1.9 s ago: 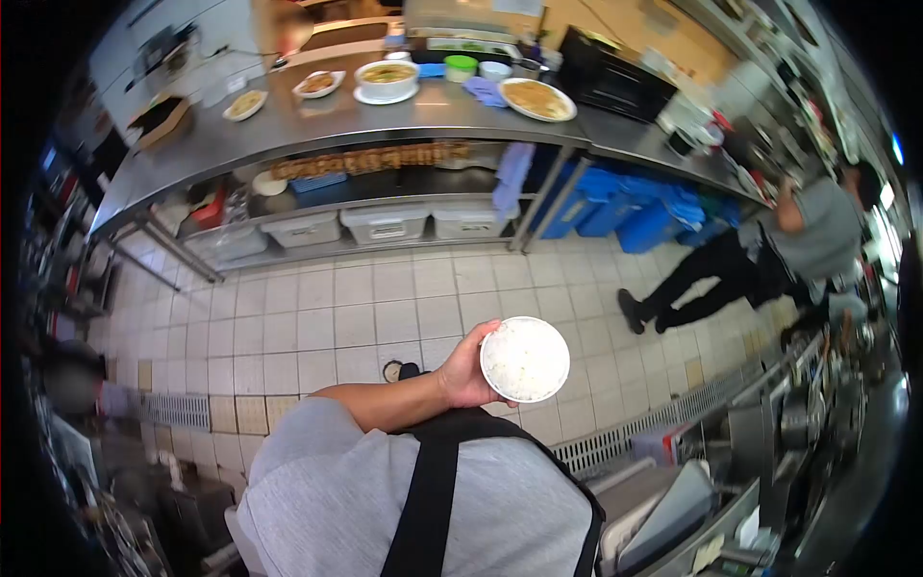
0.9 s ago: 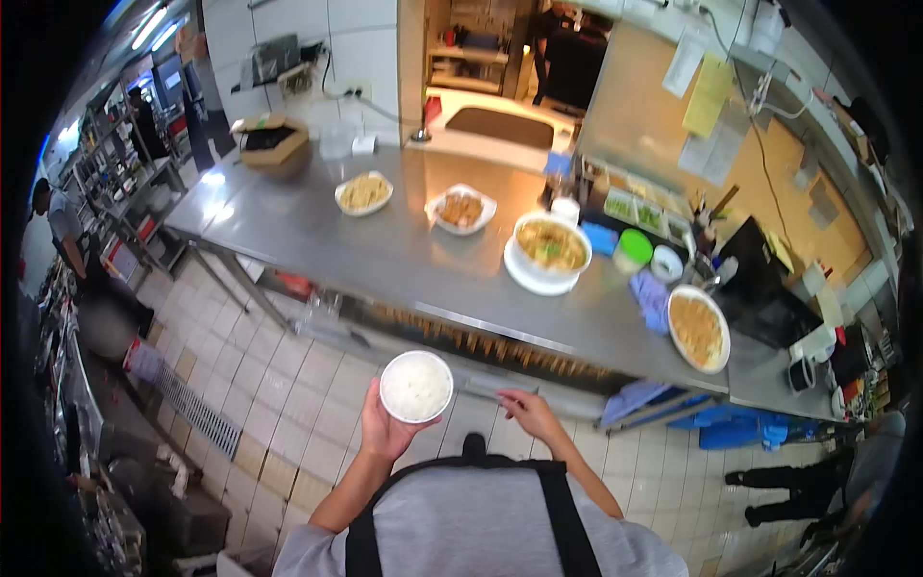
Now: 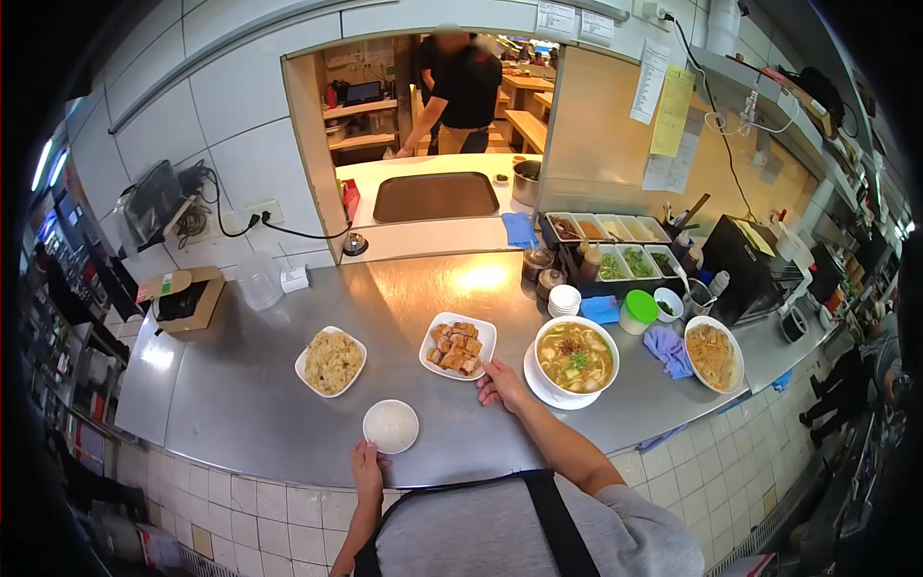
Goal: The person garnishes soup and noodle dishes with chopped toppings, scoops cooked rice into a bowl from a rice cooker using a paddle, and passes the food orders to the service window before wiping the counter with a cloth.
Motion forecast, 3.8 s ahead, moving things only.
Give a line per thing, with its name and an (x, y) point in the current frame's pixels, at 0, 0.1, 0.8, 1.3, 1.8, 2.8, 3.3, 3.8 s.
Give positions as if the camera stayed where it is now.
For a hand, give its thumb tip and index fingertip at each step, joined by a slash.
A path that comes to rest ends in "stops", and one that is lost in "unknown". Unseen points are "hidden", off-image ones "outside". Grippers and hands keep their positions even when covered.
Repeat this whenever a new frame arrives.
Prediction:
small white bowl of rice: (391, 426) (392, 422) (412, 301) (398, 255) stops
square white plate of fried pieces: (457, 346) (455, 344) (436, 263) (440, 228) stops
large white soup bowl on a saucer: (574, 359) (574, 359) (574, 359) (574, 359) (575, 359) (512, 316) (469, 277) (449, 258)
left hand: (367, 442)/(372, 438) (370, 436)/(376, 431) (401, 315)/(394, 310) (410, 321)/(414, 317) (438, 382)/(443, 375) (455, 394)/(457, 389) stops
right hand: (486, 362)/(480, 365) (483, 358)/(477, 358) (446, 277)/(444, 278) (608, 299)/(608, 294) (616, 377)/(608, 373) (534, 339)/(546, 333) (479, 297)/(499, 297) (453, 276)/(473, 278)

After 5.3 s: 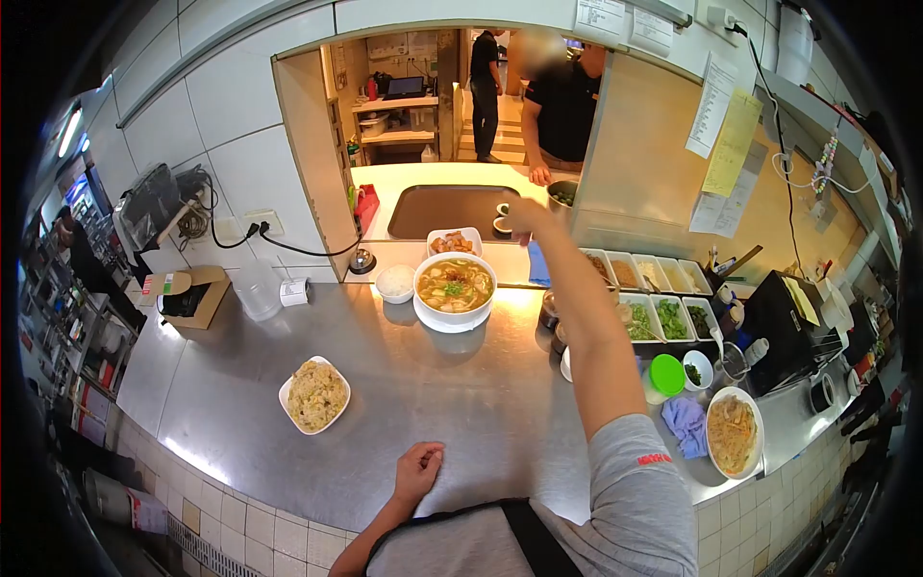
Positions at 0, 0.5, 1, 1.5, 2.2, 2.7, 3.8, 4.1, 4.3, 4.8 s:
folded blue cloth: (619, 372) (619, 372) (619, 372) (619, 372) (619, 372) (619, 372) (619, 372) (619, 372) (619, 372) (583, 412)
right hand: (508, 223)/(509, 205) (549, 106)/(554, 96) (590, 49)/(583, 27) (585, 49)/(576, 22) (582, 46)/(572, 18) (587, 44)/(583, 22) (496, 362)/(482, 349) (532, 499)/(517, 480) (609, 432)/(610, 414) (571, 445)/(579, 427)

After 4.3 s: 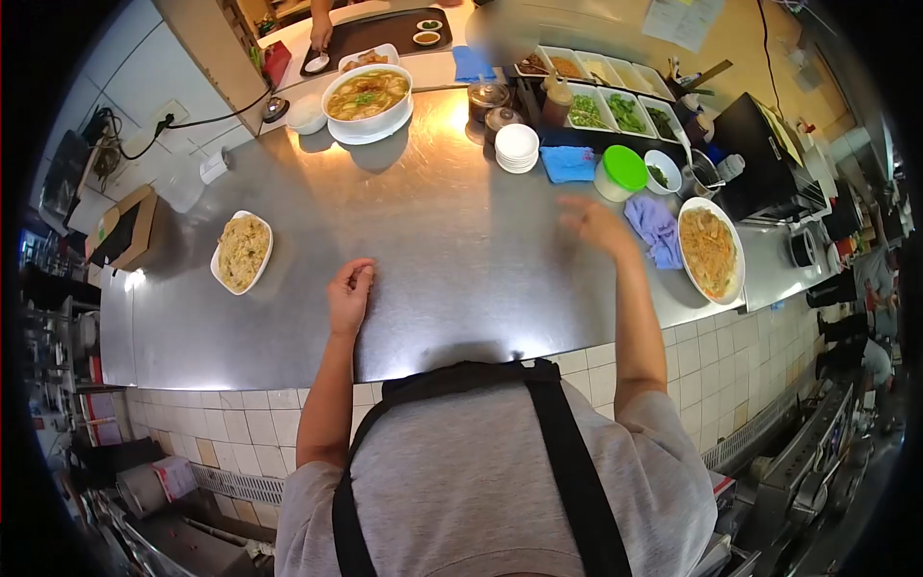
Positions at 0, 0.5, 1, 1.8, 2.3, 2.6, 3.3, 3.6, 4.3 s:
folded blue cloth: (568, 164) (528, 204) (499, 280) (555, 240) (590, 228) stops
square white plate of fried rice: (241, 252) (241, 252) (241, 252) (216, 223) (194, 210) stops
large white plate of fried noodles: (710, 251) (710, 251) (710, 251) (710, 251) (710, 251) (715, 254) (686, 299) (595, 288) (502, 248)
left hand: (370, 269)/(372, 264) (376, 271)/(374, 266) (490, 302)/(487, 287) (220, 243)/(231, 235) (308, 278)/(313, 268) (499, 276)/(495, 262) (591, 264)/(576, 248) (538, 292)/(549, 291) (369, 260)/(375, 247)
right hand: (560, 223)/(560, 203) (517, 242)/(524, 220) (503, 305)/(501, 290) (544, 269)/(550, 242) (704, 319)/(698, 317) (722, 301)/(714, 293) (704, 355)/(704, 337) (644, 336)/(635, 314) (592, 118)/(587, 110)

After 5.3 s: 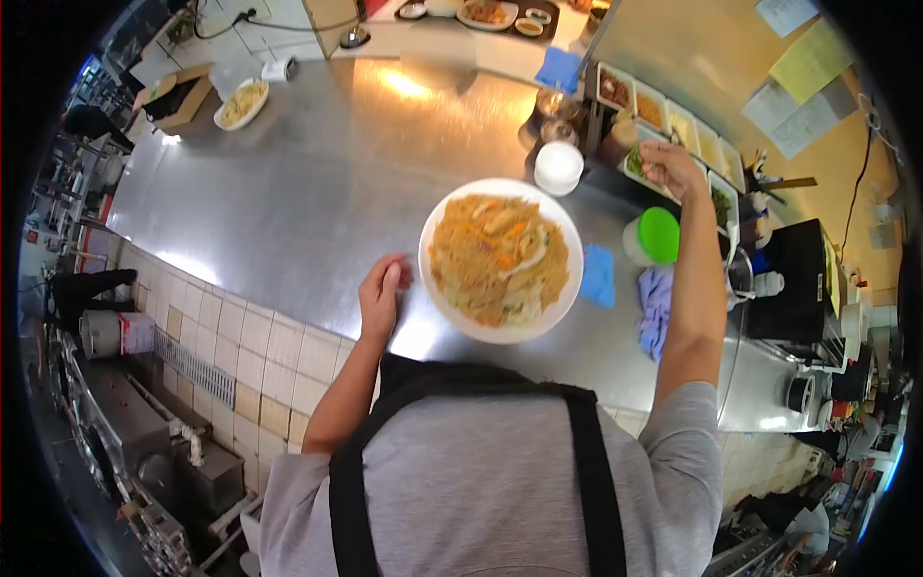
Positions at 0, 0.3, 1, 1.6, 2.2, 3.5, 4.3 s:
pinch of chopped green onion: (645, 159) (543, 218) (511, 257) (503, 245) stops
pinch of brown fried shallots: hidden hidden hidden hidden (614, 90) (506, 257) (511, 258)
left hand: (395, 266)/(403, 258) (395, 268)/(406, 259) (396, 268)/(406, 258) (393, 262)/(394, 254) (396, 259)/(397, 252) (405, 273)/(411, 267) (371, 355)/(365, 328)
right hand: (641, 148)/(638, 148) (531, 229)/(527, 224) (530, 251)/(516, 232) (608, 96)/(609, 94) (611, 90)/(609, 89) (520, 259)/(512, 246) (528, 416)/(542, 406)

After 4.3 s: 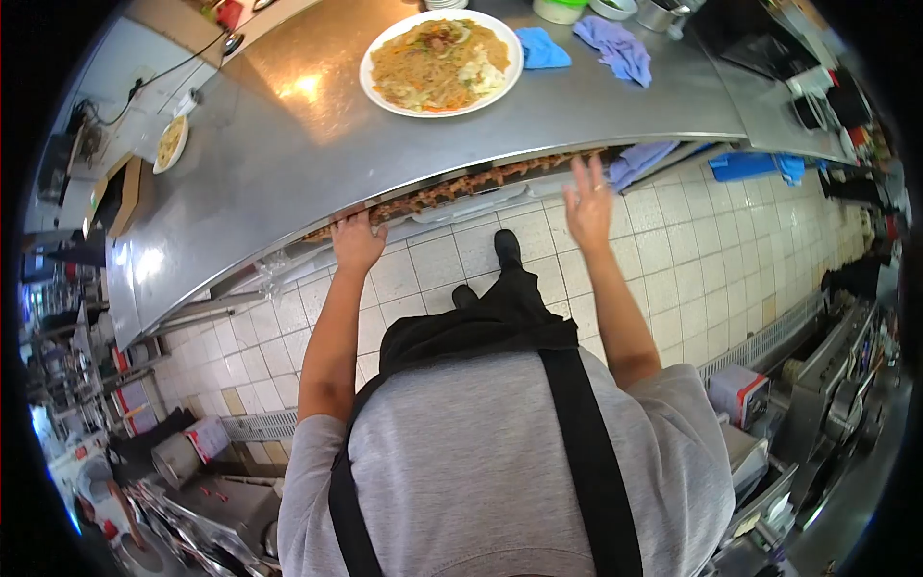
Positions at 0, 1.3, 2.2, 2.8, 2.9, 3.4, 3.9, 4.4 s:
folded blue cloth: (542, 49) (542, 49) (542, 49) (542, 49) (542, 49) (635, 143) (608, 158) (486, 154)
large white plate of fried noodles: (441, 63) (441, 63) (441, 63) (436, 58) (435, 55) (433, 61) (400, 33) (400, 33)
wooden clothespin: hidden hidden (523, 166) (502, 14) stops
left hand: (382, 230)/(365, 211) (416, 237)/(394, 238) (417, 231)/(402, 208) (420, 109)/(420, 103) (418, 108)/(415, 102) (425, 103)/(416, 92) (427, 79)/(423, 74) (361, 204)/(358, 195)
right hand: (563, 188)/(570, 172) (478, 220)/(474, 210) (544, 180)/(552, 186) (521, 21)/(534, 23) (537, 16)/(544, 17) (624, 154)/(632, 136) (608, 173)/(611, 156) (496, 183)/(488, 166)

